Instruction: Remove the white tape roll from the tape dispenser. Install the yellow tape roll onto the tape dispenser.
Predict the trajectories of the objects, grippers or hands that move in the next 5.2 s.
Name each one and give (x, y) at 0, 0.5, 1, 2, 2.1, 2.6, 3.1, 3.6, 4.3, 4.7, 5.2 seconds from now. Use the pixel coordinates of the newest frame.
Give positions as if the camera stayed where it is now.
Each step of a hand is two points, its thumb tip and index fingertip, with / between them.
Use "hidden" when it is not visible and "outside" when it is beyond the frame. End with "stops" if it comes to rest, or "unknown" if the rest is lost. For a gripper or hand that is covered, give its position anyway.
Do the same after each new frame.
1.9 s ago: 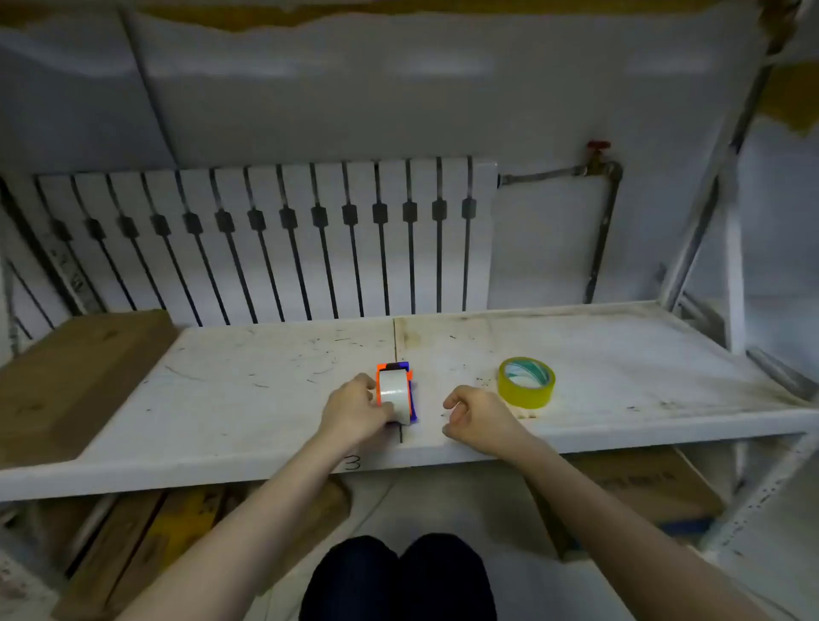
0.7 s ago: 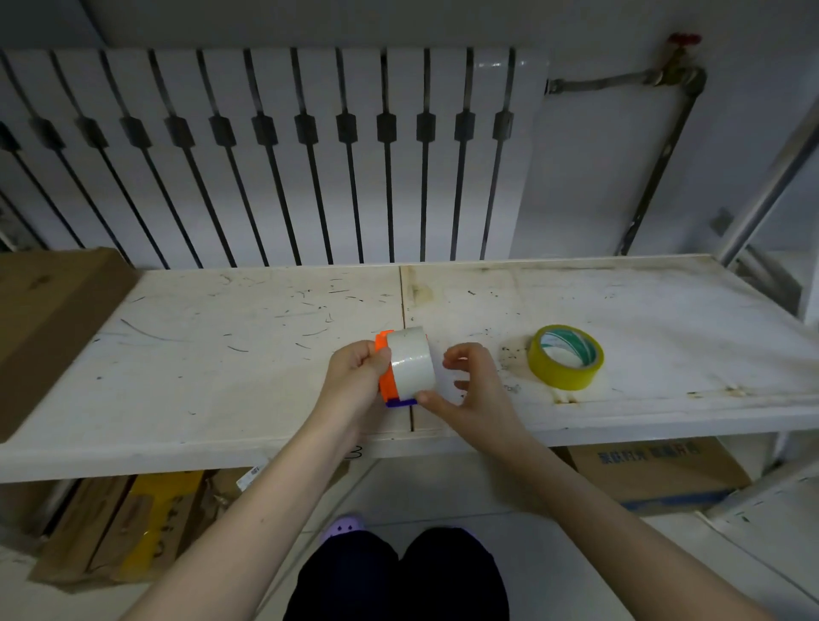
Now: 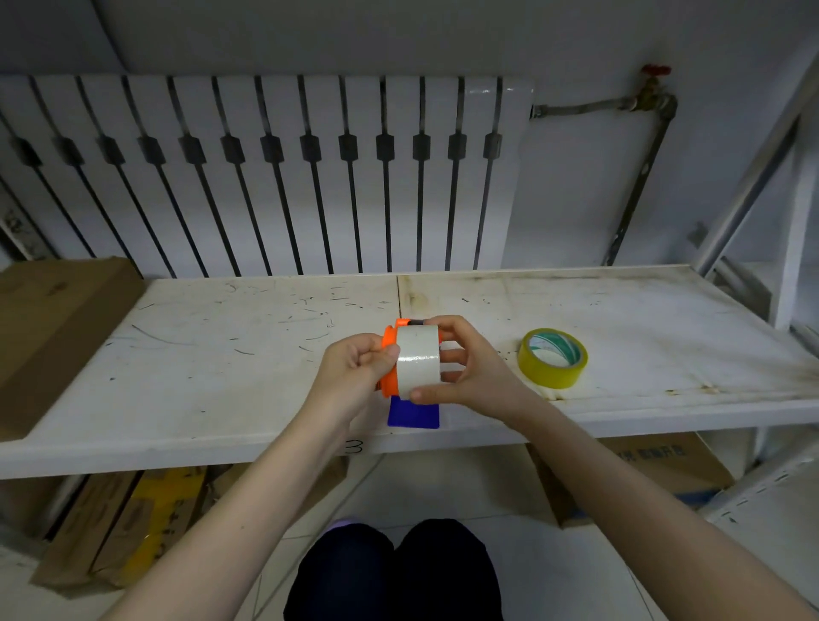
orange and blue tape dispenser: (407, 371) (427, 368) (451, 348) (451, 365) (452, 366) (434, 356) (404, 355) (388, 343) (392, 359) (400, 378) (390, 391)
white tape roll: (418, 361) (438, 364) (480, 351) (608, 350) (608, 349) (613, 354) stops
yellow tape roll: (553, 357) (553, 357) (553, 357) (553, 357) (553, 357) (550, 354) (484, 331) (434, 342) (431, 360) (434, 376) (404, 381)
left hand: (395, 340)/(403, 349) (411, 350)/(420, 357) (425, 341)/(435, 344) (439, 334)/(436, 333) (438, 334)/(435, 332) (417, 338)/(423, 336) (388, 349)/(395, 346) (386, 344)/(387, 339) (386, 357)/(394, 367) (392, 364)/(403, 372) (404, 362)/(407, 361)
right hand: (409, 388)/(422, 325) (430, 399)/(442, 333) (468, 388)/(490, 316) (601, 373)/(628, 331) (601, 365)/(625, 322) (541, 368)/(539, 371) (490, 323)/(482, 332) (444, 333)/(432, 348) (434, 354)/(432, 324) (432, 372)/(440, 330) (411, 390)/(408, 343)

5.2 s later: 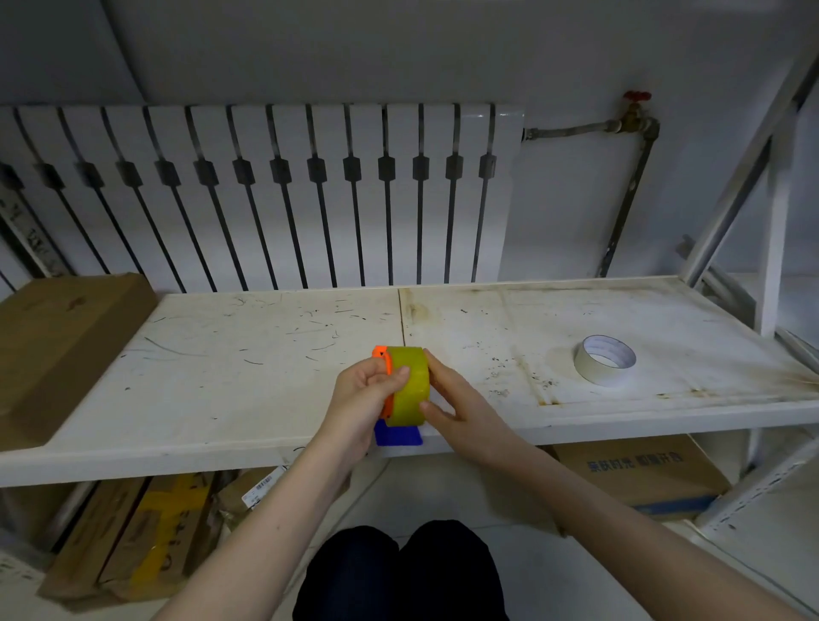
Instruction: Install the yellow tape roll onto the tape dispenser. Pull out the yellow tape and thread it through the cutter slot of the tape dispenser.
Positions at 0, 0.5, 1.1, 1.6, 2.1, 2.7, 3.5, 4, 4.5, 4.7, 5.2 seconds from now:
orange and blue tape dispenser: (395, 394) (422, 390) (418, 392) (418, 392) (419, 392) (415, 399) (423, 395) (419, 390) (411, 394) (408, 400) (414, 419)
yellow tape roll: (408, 385) (411, 398) (403, 398) (402, 404) (402, 404) (415, 413) (423, 406) (418, 401) (404, 389) (401, 392) (404, 400)
left hand: (408, 367)/(411, 366) (401, 411)/(415, 394) (394, 378)/(394, 382) (391, 393)/(394, 391) (391, 399)/(394, 393) (414, 417)/(414, 409) (426, 409)/(419, 397) (425, 411)/(418, 384) (420, 403)/(393, 354) (418, 403)/(402, 370) (421, 409)/(411, 380)
right hand: (415, 393)/(411, 350) (412, 398)/(422, 359) (407, 405)/(399, 379) (404, 418)/(406, 362) (402, 418)/(408, 365) (414, 377)/(411, 376) (431, 380)/(426, 379) (435, 410)/(438, 398) (413, 357)/(409, 369) (398, 374)/(405, 374) (405, 380)/(404, 383)

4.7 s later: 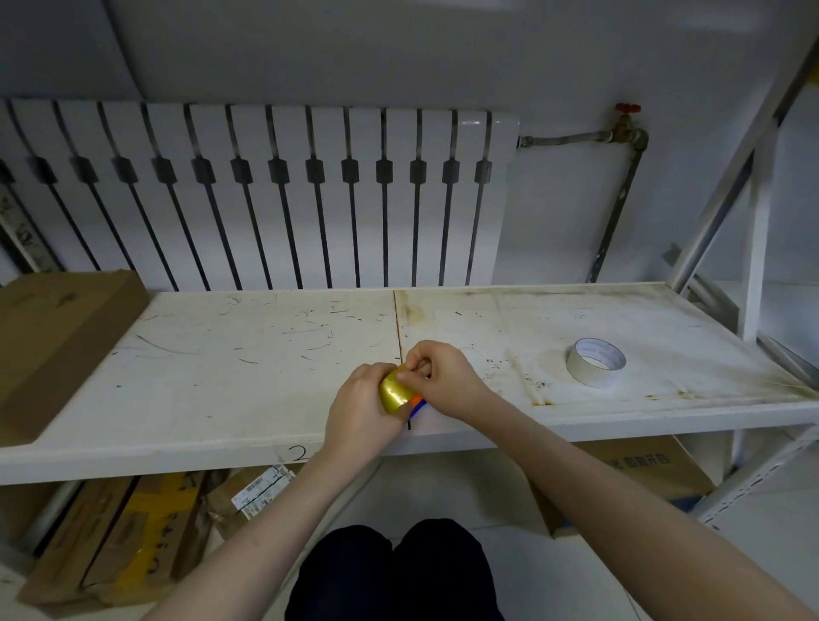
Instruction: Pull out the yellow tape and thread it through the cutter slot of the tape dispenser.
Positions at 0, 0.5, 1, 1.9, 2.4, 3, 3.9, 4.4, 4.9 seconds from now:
orange and blue tape dispenser: (406, 398) (412, 417) (428, 422) (427, 413) (411, 418) (428, 410) (425, 409) (421, 413) (403, 414)
yellow tape roll: (398, 391) (401, 398) (410, 408) (413, 401) (404, 399) (411, 399) (414, 394) (395, 404) (377, 404)
left hand: (416, 401)/(400, 368) (419, 407)/(408, 379) (422, 406)/(406, 369) (419, 404)/(398, 354) (414, 406)/(397, 390) (419, 407)/(401, 360) (432, 394)/(408, 378) (418, 403)/(397, 367) (398, 405)/(381, 367)
right hand: (396, 373)/(404, 372) (404, 378)/(403, 381) (426, 355)/(432, 356) (463, 352)/(455, 354) (424, 391)/(415, 388) (471, 336)/(488, 327) (440, 337)/(443, 336) (483, 322)/(491, 314) (486, 370)/(497, 363)

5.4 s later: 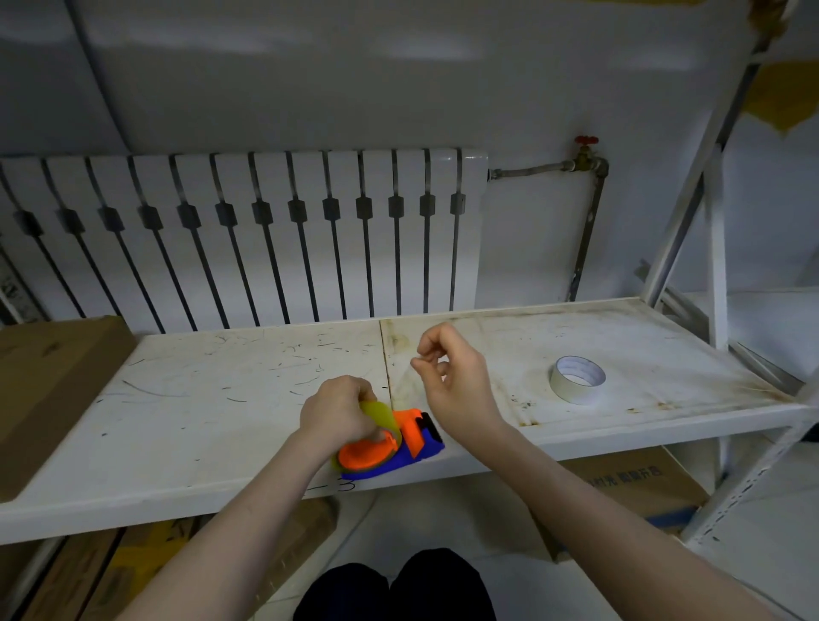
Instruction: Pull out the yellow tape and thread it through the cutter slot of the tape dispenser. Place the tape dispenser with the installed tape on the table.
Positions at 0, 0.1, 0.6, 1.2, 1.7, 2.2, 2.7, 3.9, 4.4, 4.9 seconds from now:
orange and blue tape dispenser: (392, 443) (391, 443) (377, 436) (388, 436) (383, 437) (384, 437) (384, 439) (385, 434) (389, 433) (377, 432)
yellow tape roll: (369, 435) (367, 435) (355, 423) (342, 420) (339, 418) (340, 416) (341, 417) stops
left hand: (389, 434)/(376, 406) (390, 434)/(376, 407) (369, 429)/(354, 366) (401, 402)/(406, 399) (405, 432)/(414, 416) (410, 445)/(405, 433) (408, 442)/(404, 433) (390, 437)/(392, 435) (406, 432)/(407, 410) (434, 440)/(420, 420)
right hand: (420, 359)/(418, 355) (416, 361)/(415, 360) (468, 367)/(474, 362) (468, 410)/(477, 397) (465, 423)/(475, 406) (461, 428)/(470, 413) (459, 430)/(468, 414) (462, 419)/(468, 408) (472, 415)/(482, 404) (473, 415)/(484, 403)

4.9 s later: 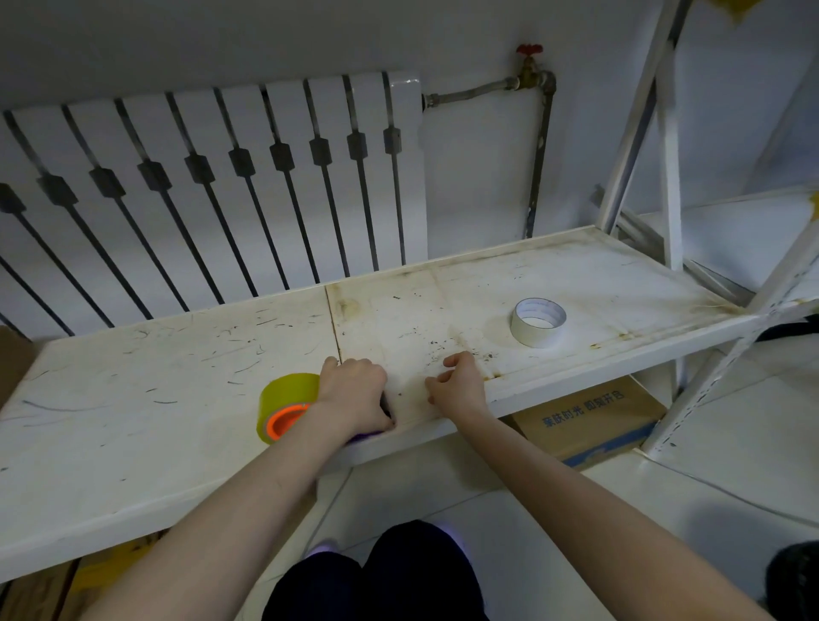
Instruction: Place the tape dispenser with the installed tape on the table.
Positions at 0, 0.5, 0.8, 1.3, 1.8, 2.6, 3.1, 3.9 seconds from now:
orange and blue tape dispenser: (326, 416) (346, 397) (351, 383) (349, 391) (340, 393) (332, 390) (328, 389) (313, 391)
yellow tape roll: (290, 407) (291, 405) (334, 399) (333, 412) (330, 415) (327, 415) (324, 416) (313, 419)
left hand: (391, 414)/(374, 394) (388, 398)/(372, 346) (377, 388)/(358, 331) (371, 394)/(350, 338) (353, 396)/(335, 340) (335, 387)/(320, 342) (325, 389)/(310, 343) (300, 377)/(283, 343)
right hand: (431, 379)/(443, 364) (430, 345)/(453, 320) (415, 325)/(442, 296) (406, 339)/(429, 329) (380, 358)/(401, 348) (348, 351)/(375, 346) (342, 349)/(351, 357) (350, 359)/(338, 360)

